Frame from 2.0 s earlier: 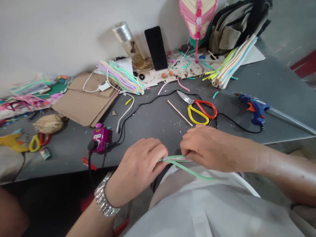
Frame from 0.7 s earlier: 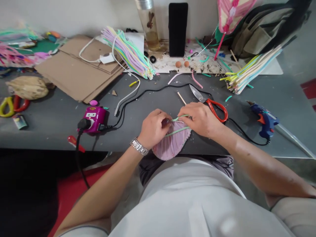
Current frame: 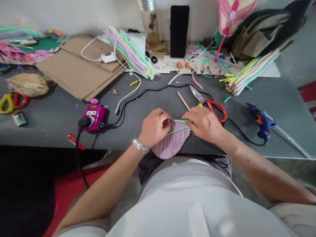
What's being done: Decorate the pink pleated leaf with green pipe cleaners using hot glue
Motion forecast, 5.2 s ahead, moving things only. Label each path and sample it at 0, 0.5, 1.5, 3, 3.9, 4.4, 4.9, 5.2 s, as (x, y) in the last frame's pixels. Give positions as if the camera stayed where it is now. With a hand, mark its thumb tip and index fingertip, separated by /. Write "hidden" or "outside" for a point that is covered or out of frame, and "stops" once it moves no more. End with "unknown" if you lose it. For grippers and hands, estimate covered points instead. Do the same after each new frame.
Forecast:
pink pleated leaf: (171, 140) (171, 140) (172, 141) (168, 133) (171, 138) (172, 140) (174, 139) (167, 137)
green pipe cleaner trim: (177, 120) (177, 120) (178, 122) (175, 120) (175, 119) (178, 119) (172, 109) (156, 115)
blue hot glue gun: (263, 121) (263, 121) (263, 121) (263, 121) (263, 121) (263, 121) (282, 115) (289, 118)
left hand: (169, 122)/(171, 122) (169, 123)/(172, 122) (168, 123)/(173, 121) (177, 132)/(180, 122) (176, 122)/(175, 118) (183, 122)/(180, 117) (179, 113)/(177, 116) (160, 113)/(161, 115)
right hand: (190, 120)/(184, 120) (187, 120)/(187, 125) (192, 126)/(192, 133) (197, 129)/(192, 135) (185, 118)/(180, 120) (272, 127)/(273, 130) (281, 118)/(276, 123) (274, 124)/(266, 125)

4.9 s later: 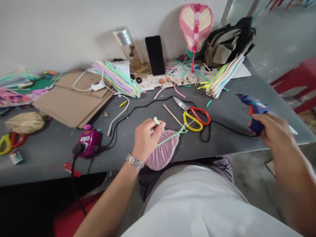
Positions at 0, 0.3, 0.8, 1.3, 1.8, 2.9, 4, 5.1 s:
pink pleated leaf: (163, 150) (157, 148) stops
green pipe cleaner trim: (157, 122) (143, 130) stops
blue hot glue gun: (255, 110) (253, 114) (177, 120) (171, 122) (171, 123) (174, 121) (182, 122) (175, 121)
left hand: (163, 124)/(164, 127) (146, 127)/(149, 129) (142, 127)/(145, 131) stops
right hand: (255, 112)/(253, 118) (244, 121)/(239, 122) (175, 130)/(184, 136) (170, 130)/(182, 132) (171, 132)/(184, 132) (173, 131)/(189, 131) (182, 132)/(198, 134) (175, 131)/(190, 131)

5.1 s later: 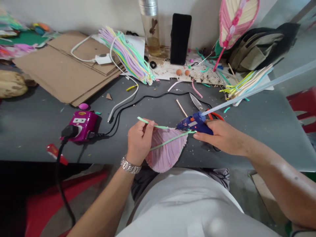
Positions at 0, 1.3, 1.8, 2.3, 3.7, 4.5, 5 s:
blue hot glue gun: (195, 123) (193, 129) (190, 130) (191, 130) (186, 128) stops
left hand: (153, 123)/(156, 128) (153, 121)/(152, 124) (153, 121)/(152, 124) (153, 121)/(152, 125) (149, 118)/(154, 127) stops
right hand: (193, 135)/(209, 138) (189, 137)/(196, 145) (186, 140)/(188, 144) (186, 140)/(192, 147) (181, 141)/(190, 148) (175, 141)/(186, 146) (178, 142)/(182, 144)

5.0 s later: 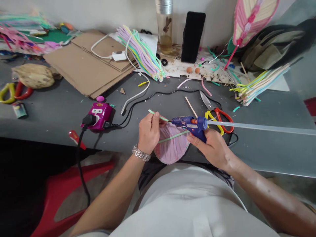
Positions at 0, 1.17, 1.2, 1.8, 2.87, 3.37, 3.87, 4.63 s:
blue hot glue gun: (193, 125) (197, 126) (197, 126) (200, 126) (200, 127) (200, 127) (198, 126) (268, 122)
right hand: (187, 136)/(190, 139) (191, 137)/(191, 136) (191, 137)/(190, 136) (194, 136)/(191, 132) (195, 136)/(195, 139) (194, 136)/(192, 135) (193, 135)/(196, 139) (249, 132)/(253, 138)

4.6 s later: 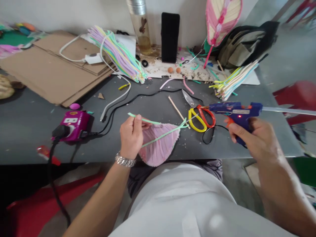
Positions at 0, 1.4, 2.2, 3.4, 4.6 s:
green pipe cleaner trim: (145, 120) (139, 114) (167, 121) (166, 125) (163, 125)
blue hot glue gun: (238, 114) (259, 127) stops
left hand: (140, 114)/(145, 123) (146, 116)/(150, 126) (154, 129)/(159, 127) (158, 130)/(163, 126) (164, 134)/(167, 127)
right hand: (224, 125)/(229, 130) (143, 113)/(144, 116) (175, 115)/(177, 117) (185, 127)/(183, 132) (183, 128)/(180, 133)

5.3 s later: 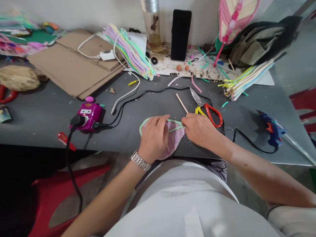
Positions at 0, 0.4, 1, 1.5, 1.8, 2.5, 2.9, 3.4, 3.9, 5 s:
left hand: (165, 126)/(170, 118) (171, 131)/(175, 124) (178, 132)/(177, 125) (178, 133)/(181, 126) (178, 132)/(179, 124) (178, 133)/(180, 125) (177, 133)/(181, 125) (177, 132)/(181, 125) (176, 133)/(181, 126) (170, 131)/(172, 122)
right hand: (188, 126)/(186, 129) (189, 126)/(186, 130) (189, 128)/(187, 132) (189, 128)/(186, 131) (190, 127)/(186, 129) (191, 124)/(188, 128) (192, 125)/(186, 127) (191, 120)/(186, 124) (191, 122)/(185, 127) (191, 125)/(184, 126)

